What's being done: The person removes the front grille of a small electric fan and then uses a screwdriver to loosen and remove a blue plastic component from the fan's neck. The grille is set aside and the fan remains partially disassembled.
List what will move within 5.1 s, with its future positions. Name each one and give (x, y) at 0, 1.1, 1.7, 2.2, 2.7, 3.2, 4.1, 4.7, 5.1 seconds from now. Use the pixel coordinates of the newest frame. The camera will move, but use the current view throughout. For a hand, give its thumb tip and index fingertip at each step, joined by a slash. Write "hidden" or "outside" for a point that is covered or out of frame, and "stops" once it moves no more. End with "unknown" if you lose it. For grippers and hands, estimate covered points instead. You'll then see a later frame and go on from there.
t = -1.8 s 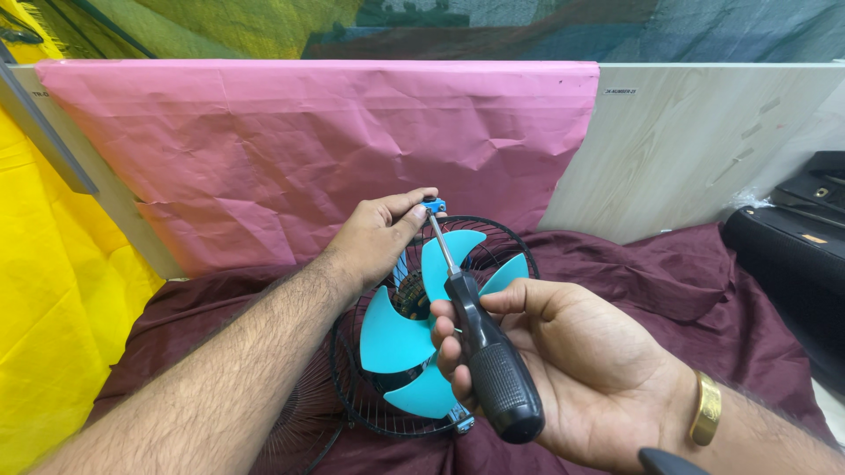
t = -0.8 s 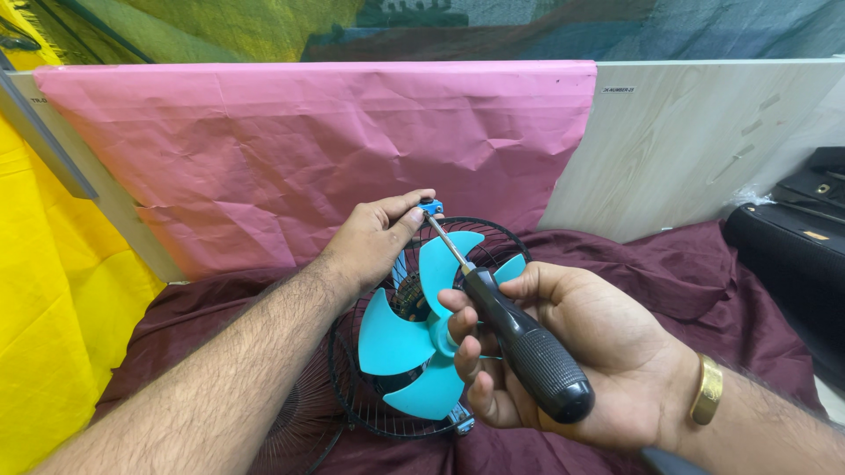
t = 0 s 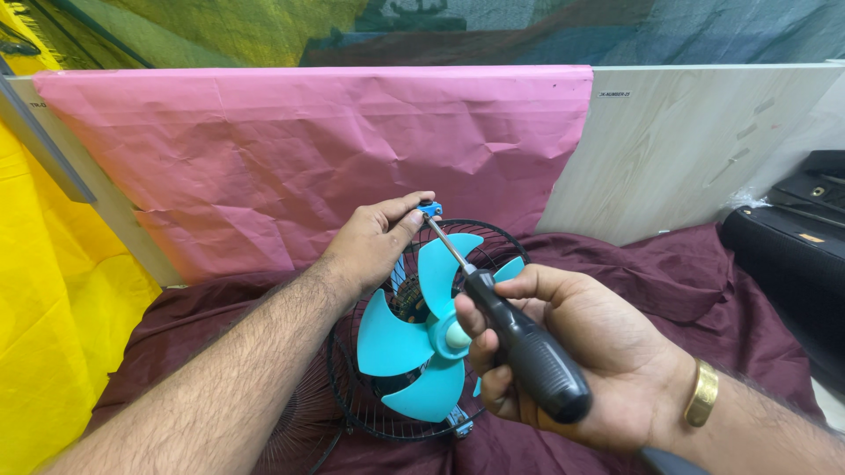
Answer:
left hand: (421, 214)/(434, 197) (425, 221)/(432, 210) (430, 221)/(420, 220) (428, 218)/(422, 217) (430, 219)/(431, 201) (436, 224)/(419, 202) (434, 204)/(408, 215) (441, 203)/(414, 203) (425, 181)/(398, 197)
right hand: (488, 284)/(467, 303) (481, 266)/(454, 300) (497, 302)/(455, 307) (495, 309)/(454, 312) (493, 309)/(455, 311) (497, 307)/(458, 310) (506, 309)/(465, 310) stops

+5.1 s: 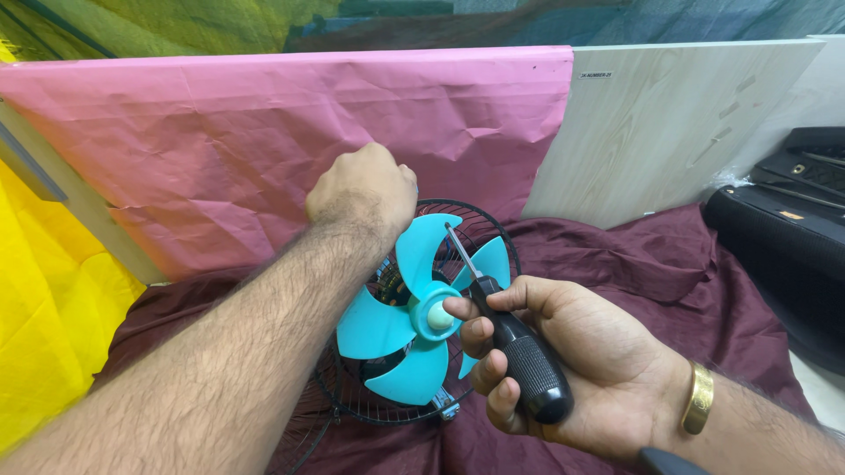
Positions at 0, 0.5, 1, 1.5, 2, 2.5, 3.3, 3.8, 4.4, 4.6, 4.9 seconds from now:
black-handled screwdriver: (503, 323) (506, 316) (505, 314) (502, 316) (504, 319) (509, 343) (513, 295) (505, 275) stops
left hand: (408, 170)/(381, 187) (400, 196)/(401, 191) (391, 188)/(393, 186) (383, 167)/(384, 169) outside/(279, 470) outside (332, 271)/(322, 270) (412, 195)/(414, 171) stops
right hand: (492, 302)/(457, 309) (497, 297)/(462, 303) (495, 297)/(457, 299) (492, 297)/(457, 300) (493, 301)/(457, 306) (508, 340)/(473, 334) (520, 272)/(503, 305) (514, 253)/(498, 291) (504, 243)/(494, 282) stops

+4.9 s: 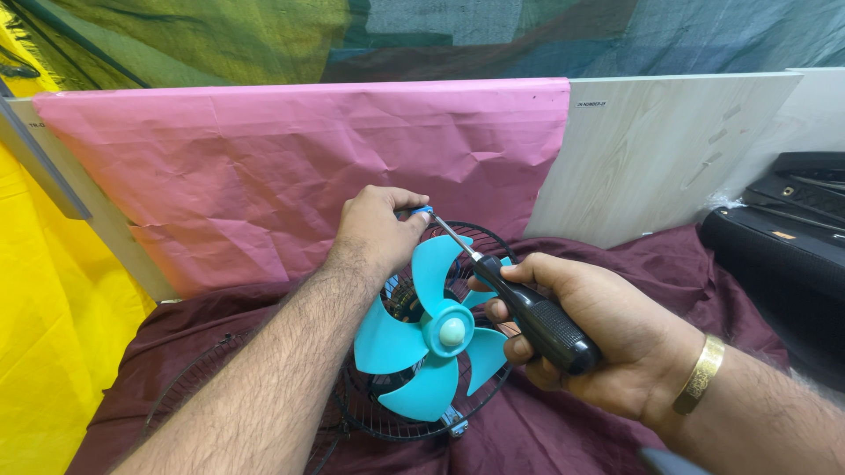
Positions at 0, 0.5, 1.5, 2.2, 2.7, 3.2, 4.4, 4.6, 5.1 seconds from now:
right hand: (509, 263)/(500, 304) (512, 263)/(493, 293) (493, 256)/(456, 284) (492, 253)/(486, 263) (497, 256)/(474, 277) (479, 259)/(475, 281) (515, 259)/(484, 290) (505, 268)/(472, 289) (493, 271)/(479, 293)

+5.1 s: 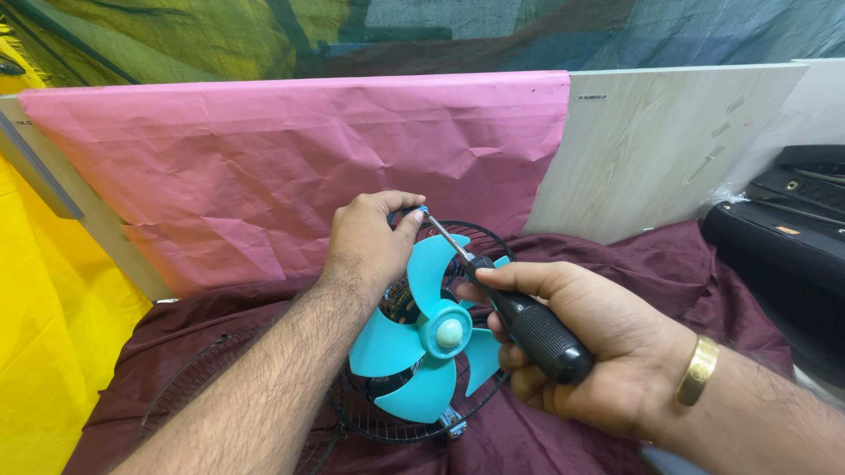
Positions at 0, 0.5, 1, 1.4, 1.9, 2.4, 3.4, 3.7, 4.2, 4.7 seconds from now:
black-handled screwdriver: (500, 294) (484, 300) (494, 298) (492, 306) (490, 296) (507, 279) (505, 290) (502, 285) (507, 298) (514, 286)
left hand: (421, 215)/(422, 198) (422, 214)/(422, 199) (422, 213)/(424, 199) (420, 218)/(423, 199) (420, 217)/(421, 198) (415, 225)/(423, 197) (405, 214)/(395, 164) (406, 214)/(383, 163) (405, 213)/(404, 186) (408, 213)/(408, 188)
right hand: (489, 272)/(475, 296) (488, 277)/(459, 299) (473, 279)/(483, 300) (491, 273)/(469, 300) (485, 282)/(489, 305) (504, 253)/(462, 276) (479, 257)/(473, 296) (494, 253)/(480, 282) (484, 271)/(473, 306) (489, 281)/(503, 314)

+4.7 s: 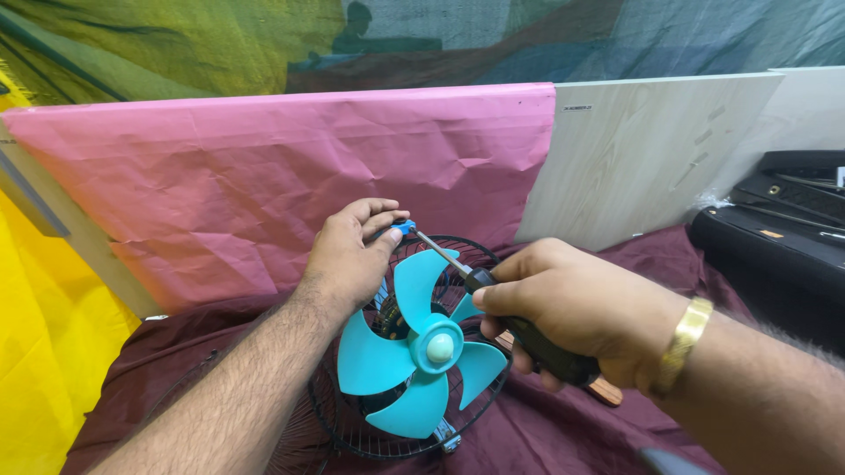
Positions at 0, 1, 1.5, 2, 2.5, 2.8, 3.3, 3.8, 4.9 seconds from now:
black-handled screwdriver: (500, 303) (479, 315) (478, 284) (511, 272) (444, 206) (436, 208) (446, 212) (450, 218) (521, 335)
left hand: (396, 231)/(397, 207) (397, 233)/(398, 209) (392, 233)/(396, 208) (403, 240)/(397, 199) (385, 240)/(392, 195) (388, 227)/(398, 205) (390, 237)/(394, 225) (408, 248)/(396, 243) (395, 252)/(383, 246)
right hand: (476, 299)/(491, 332) (449, 294)/(458, 323) (482, 313)/(509, 325) (478, 303)/(501, 315) (412, 238)/(418, 231) (402, 242)/(418, 232) (412, 243)/(413, 237) (415, 248)/(414, 243) (519, 312)/(501, 342)

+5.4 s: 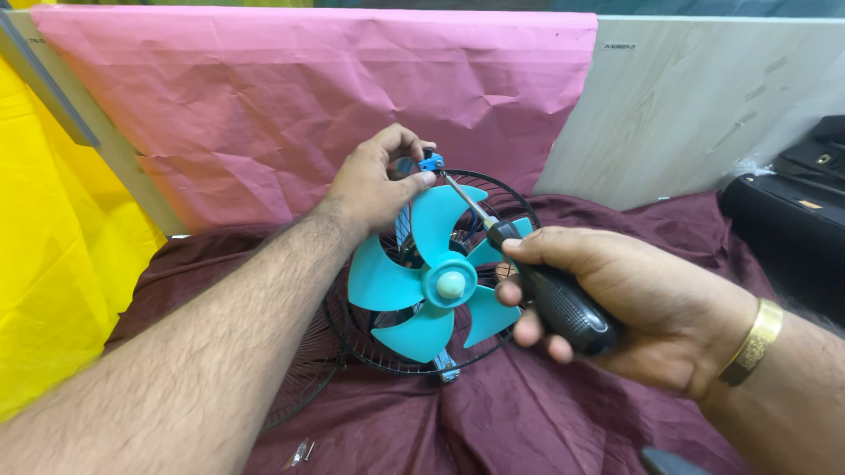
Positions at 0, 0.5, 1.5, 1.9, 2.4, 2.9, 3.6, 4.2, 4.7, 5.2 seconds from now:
black-handled screwdriver: (524, 260) (505, 247) (493, 234) (498, 230) (505, 224) (494, 170) (510, 206) (500, 237) (527, 206) (504, 198)
left hand: (431, 176)/(419, 160) (431, 161)/(432, 145) (425, 170)/(426, 147) (427, 170)/(427, 149) (430, 166)/(430, 146) (429, 168)/(431, 138) (414, 165)/(430, 126) (423, 161)/(434, 133) (425, 168)/(438, 128) (429, 158)/(433, 130)
right hand: (516, 240)/(508, 270) (502, 237)/(497, 251) (483, 212)/(488, 259) (488, 210)/(494, 255) (493, 203)/(500, 243) (504, 183)/(523, 192) (509, 223)/(516, 208) (490, 211)/(481, 242) (487, 200)/(535, 234) (489, 216)/(531, 231)

